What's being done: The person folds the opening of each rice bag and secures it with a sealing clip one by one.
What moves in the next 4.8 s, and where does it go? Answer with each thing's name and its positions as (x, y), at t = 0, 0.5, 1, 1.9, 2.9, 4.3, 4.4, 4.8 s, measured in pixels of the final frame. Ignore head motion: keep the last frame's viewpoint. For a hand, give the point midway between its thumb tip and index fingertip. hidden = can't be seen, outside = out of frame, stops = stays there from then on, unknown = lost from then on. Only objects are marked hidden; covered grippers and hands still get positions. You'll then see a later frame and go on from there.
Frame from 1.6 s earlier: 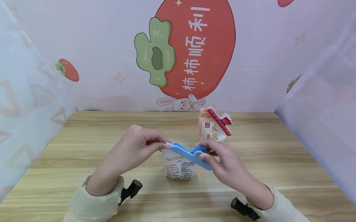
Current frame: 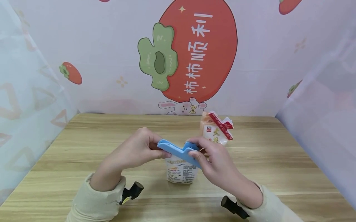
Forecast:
blue sealing clip: (181, 153) (181, 152) (180, 153) (181, 154) (181, 155) (173, 138) (171, 136) (168, 130)
white printed rice bag: (181, 168) (181, 168) (181, 168) (180, 168) (180, 168) (172, 154) (171, 152) (168, 146)
left hand: (170, 157) (171, 157) (171, 159) (170, 161) (171, 172) (163, 156) (163, 155) (160, 148)
right hand: (187, 150) (186, 149) (191, 159) (195, 165) (192, 170) (184, 159) (184, 158) (180, 151)

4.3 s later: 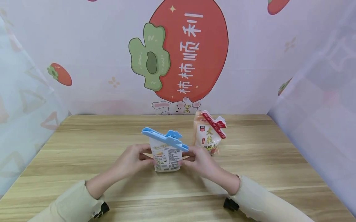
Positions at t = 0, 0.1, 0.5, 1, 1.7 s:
blue sealing clip: (166, 139) (165, 137) (161, 130) (159, 125) hidden
white printed rice bag: (166, 155) (165, 153) (162, 146) (160, 141) hidden
left hand: (157, 157) (157, 156) (153, 149) (151, 144) unknown
right hand: (178, 159) (178, 158) (174, 151) (171, 145) unknown

